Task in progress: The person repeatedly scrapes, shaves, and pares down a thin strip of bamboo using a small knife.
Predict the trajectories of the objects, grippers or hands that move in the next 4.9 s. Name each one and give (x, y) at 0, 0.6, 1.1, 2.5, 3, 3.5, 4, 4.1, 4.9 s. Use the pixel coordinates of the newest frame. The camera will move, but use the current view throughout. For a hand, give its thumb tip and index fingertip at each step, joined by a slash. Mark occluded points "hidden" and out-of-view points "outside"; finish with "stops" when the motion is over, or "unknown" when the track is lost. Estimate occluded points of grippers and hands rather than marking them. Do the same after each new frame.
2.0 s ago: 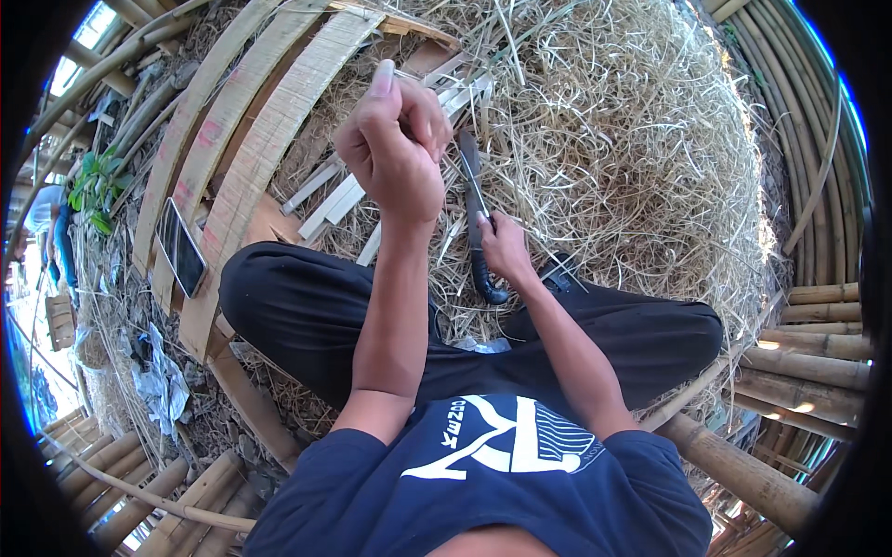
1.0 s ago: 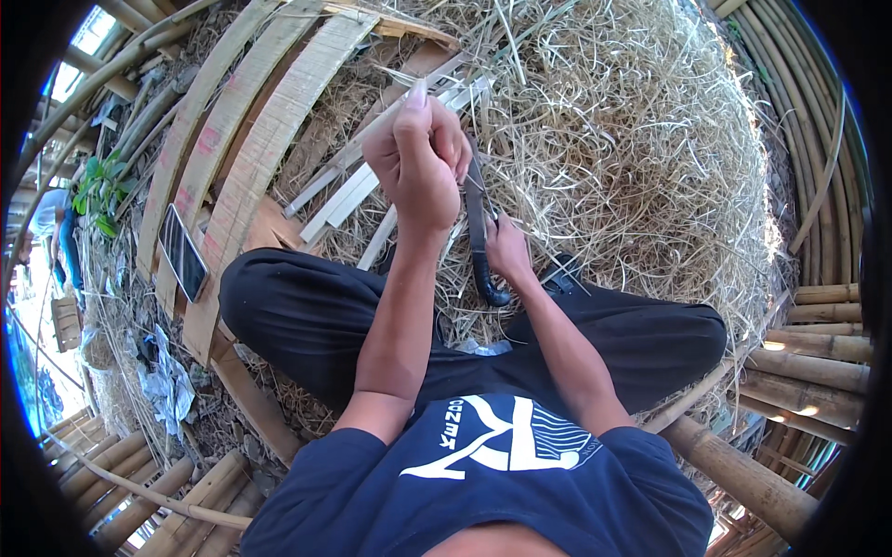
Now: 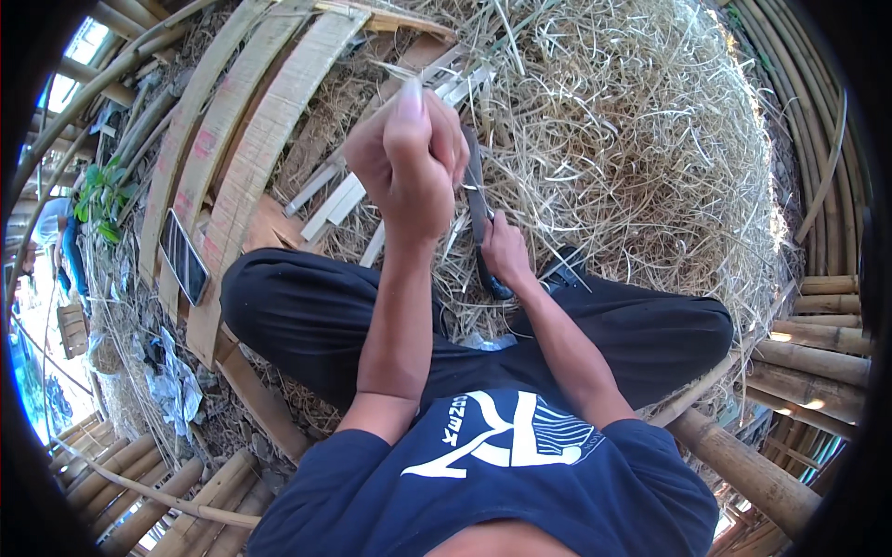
small knife with black handle: (484, 201) (487, 202) (497, 216) (487, 217) (502, 195) (480, 184) (538, 145) (533, 145) (551, 141)
thin bamboo strip: (468, 185) (479, 189) (477, 190) (453, 181) (414, 191) (414, 116) (522, 134) (500, 106) (519, 165)
left hand: (397, 97)/(437, 164) (408, 106)/(440, 159) (426, 106)/(447, 161) (346, 103)/(403, 157) (224, 124)/(322, 177) (245, 110)/(313, 64) (540, 151)/(520, 160) (522, 135)/(518, 153) (524, 176)/(516, 177)
right hand: (485, 215)/(493, 221) (483, 216)/(489, 228) (489, 223)/(495, 232) (491, 225)/(492, 236) (473, 206)/(491, 194) (475, 219)/(476, 225) (516, 190)/(505, 207) (523, 182)/(504, 201) (575, 167)/(593, 173)

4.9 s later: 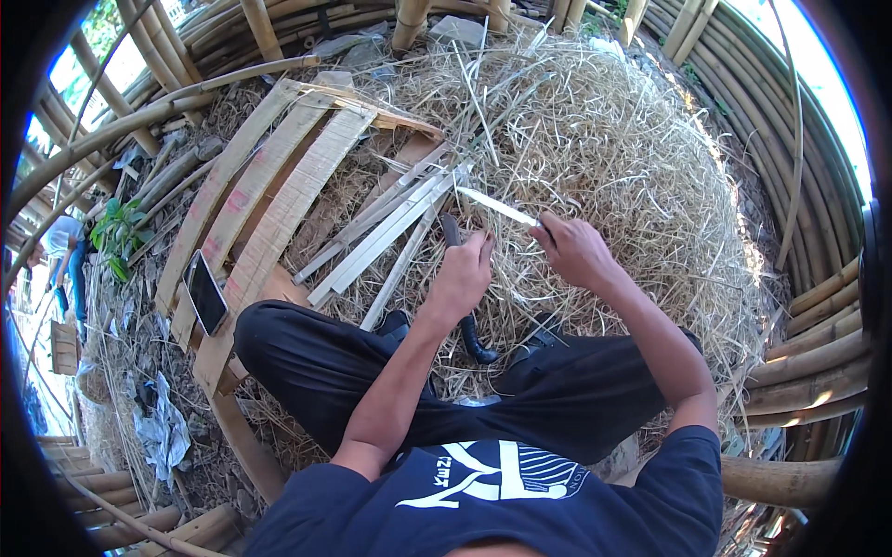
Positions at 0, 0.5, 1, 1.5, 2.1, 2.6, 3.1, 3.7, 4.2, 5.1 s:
small knife with black handle: (513, 213) (490, 239) (539, 198) (501, 231) (608, 190) (506, 231) (571, 178) (617, 167) (484, 251) (643, 195)
thin bamboo strip: (488, 234) (473, 261) (468, 276) (470, 269) (485, 274) (480, 268) (489, 268) (521, 271) (497, 214) (475, 190)
left hand: (492, 242)/(487, 245) (482, 256)/(481, 264) (480, 275)/(481, 281) (481, 263)/(491, 272) (490, 277)/(496, 288) (486, 269)/(490, 279) (494, 263)/(510, 276) (509, 286)/(510, 299) (471, 263)/(467, 268) (461, 254)/(464, 252)
right hand: (533, 231)/(550, 235) (520, 237)/(534, 243) (562, 223)/(564, 227) (526, 237)/(537, 252) (610, 204)/(609, 214) (524, 238)/(538, 242) (570, 193)/(560, 217) (592, 176)/(586, 191) (508, 261)/(522, 267) (632, 199)/(630, 208)

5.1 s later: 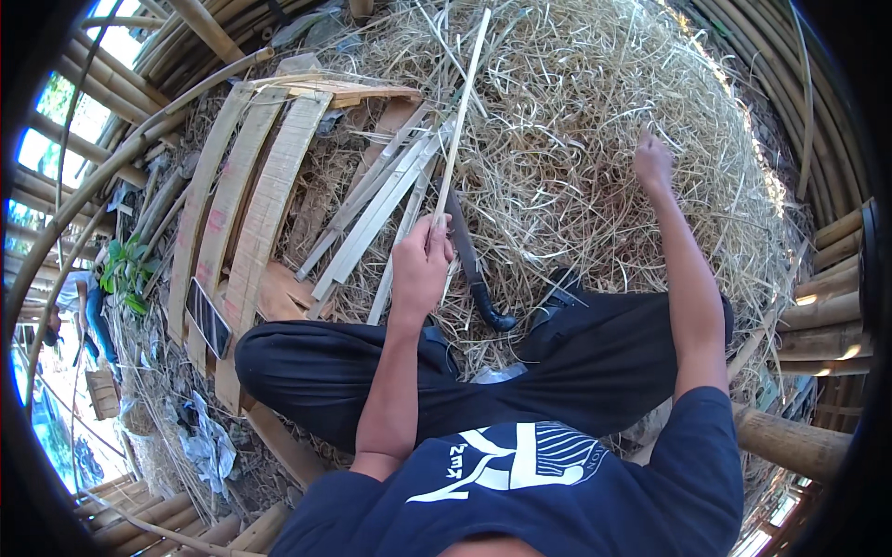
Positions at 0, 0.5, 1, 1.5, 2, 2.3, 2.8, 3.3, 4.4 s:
small knife with black handle: (648, 128) (472, 216) (640, 118) (554, 130) (490, 186) (479, 219) (484, 219) (587, 100) (514, 159)
thin bamboo strip: (453, 153) (471, 173) (498, 179) (519, 190) (473, 200) (468, 197) (471, 198) (456, 207) (505, 219)
left hand: (449, 228)/(454, 223) (458, 230)/(468, 223) (469, 242)/(478, 235) (498, 249)/(506, 247) (473, 228)/(485, 228) (469, 231)/(478, 231) (472, 236)/(481, 239) (462, 240)/(472, 224) (508, 250)/(514, 238)
right hand: (636, 134)/(636, 143) (499, 225)/(513, 225) (629, 128)/(626, 140) (529, 155)/(534, 170) (515, 209)/(525, 208) (507, 227)/(523, 225) (511, 223)/(524, 219) (594, 125)/(598, 139) (531, 177)/(519, 168)

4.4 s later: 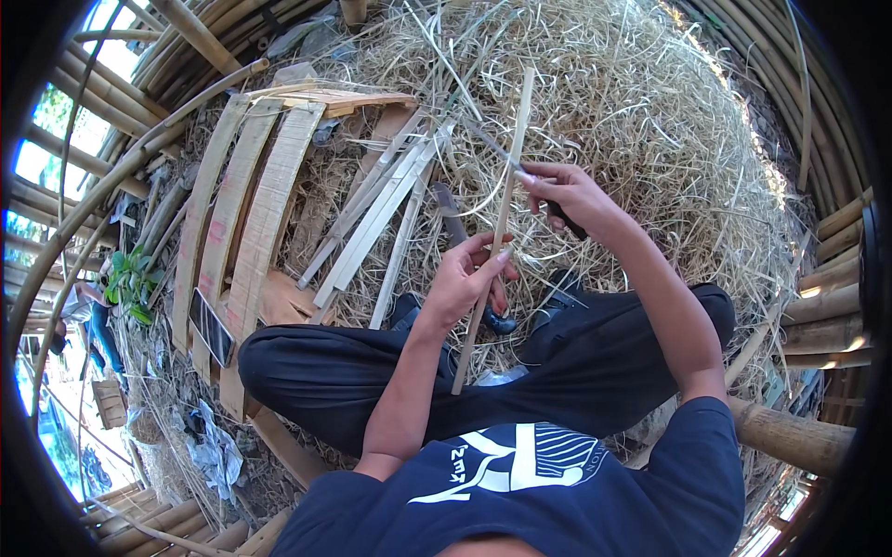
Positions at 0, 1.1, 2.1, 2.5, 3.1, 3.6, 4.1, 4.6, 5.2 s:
small knife with black handle: (510, 162) (481, 224) (473, 232) (557, 149) (593, 87) (635, 52) (605, 111) (584, 104) (545, 106)
thin bamboo strip: (502, 223) (472, 240) (460, 245) (440, 231) outside (466, 49) stops
left hand: (506, 254)/(511, 241) (473, 234)/(487, 237) (465, 241)/(479, 240) (442, 224)/(454, 219) outside (400, 193)/(397, 193) (374, 248)/(354, 229) (364, 247)/(360, 237) (387, 240)/(379, 246)
right hand: (527, 179)/(515, 170) (507, 233)/(528, 235) (499, 241)/(518, 243) (546, 156)/(558, 189) (585, 101)/(581, 136) (625, 71)/(620, 110) (585, 107)/(600, 137) (568, 111)/(580, 136) (553, 132)/(571, 146)

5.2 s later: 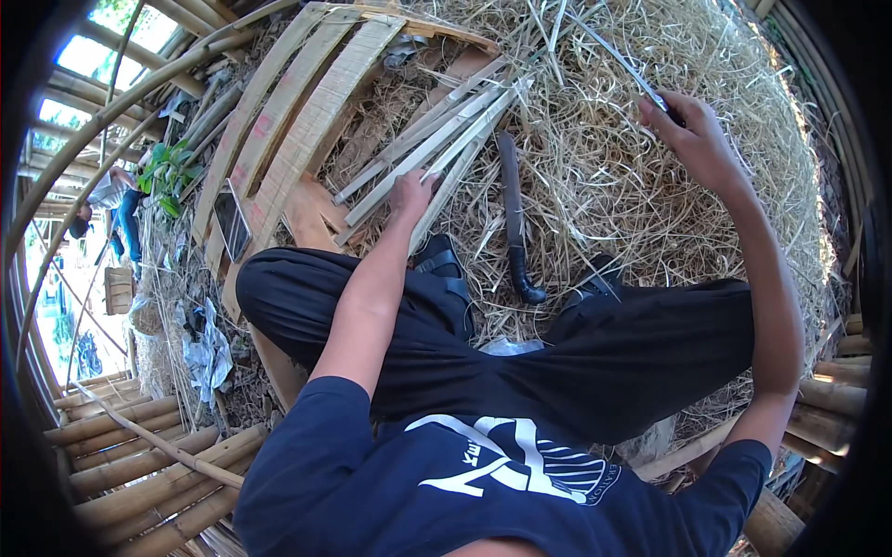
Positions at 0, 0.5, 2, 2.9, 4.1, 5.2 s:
small knife with black handle: (638, 78) (650, 89) (650, 114) (671, 43) (648, 13) (626, 109)
wide pale bamboo strip: (460, 143) (457, 140) (592, 58) (660, 63) outside (631, 59)
left hand: (441, 176)/(431, 182) (440, 169)/(426, 167) (471, 109)/(448, 102) (614, 25)/outside outside outside/(543, 11)
right hand: (642, 104)/(654, 127) (653, 115)/(667, 136) (624, 106)/(635, 135) (644, 29)/(642, 23) (651, 38)/(640, 18) (633, 127)/(631, 141)

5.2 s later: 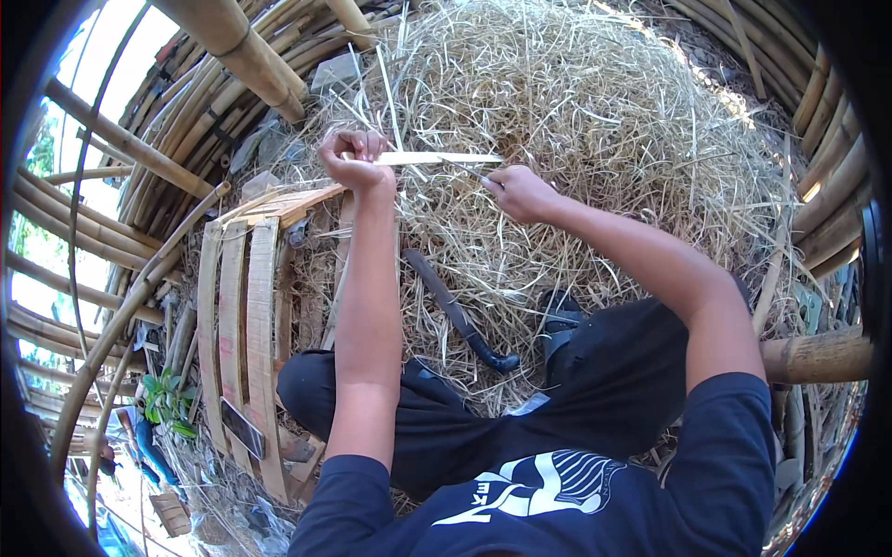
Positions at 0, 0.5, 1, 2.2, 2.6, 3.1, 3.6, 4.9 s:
small knife with black handle: (471, 171) (483, 172) (489, 168) (511, 177) (506, 170) (499, 170) (484, 170) (495, 179)
left hand: (320, 136)/(353, 154) (314, 137)/(346, 154) (318, 133)/(348, 150) (330, 123)/(358, 143) (326, 128)/(354, 148) (323, 131)/(351, 149) (331, 127)/(359, 145) (337, 122)/(364, 143)
right hand: (485, 183)/(494, 193) (489, 188)/(493, 197) (503, 187)/(505, 192) (525, 192)/(529, 193) (516, 174)/(528, 181) (509, 171)/(516, 179) (503, 172)/(510, 183) (513, 184)/(521, 190)

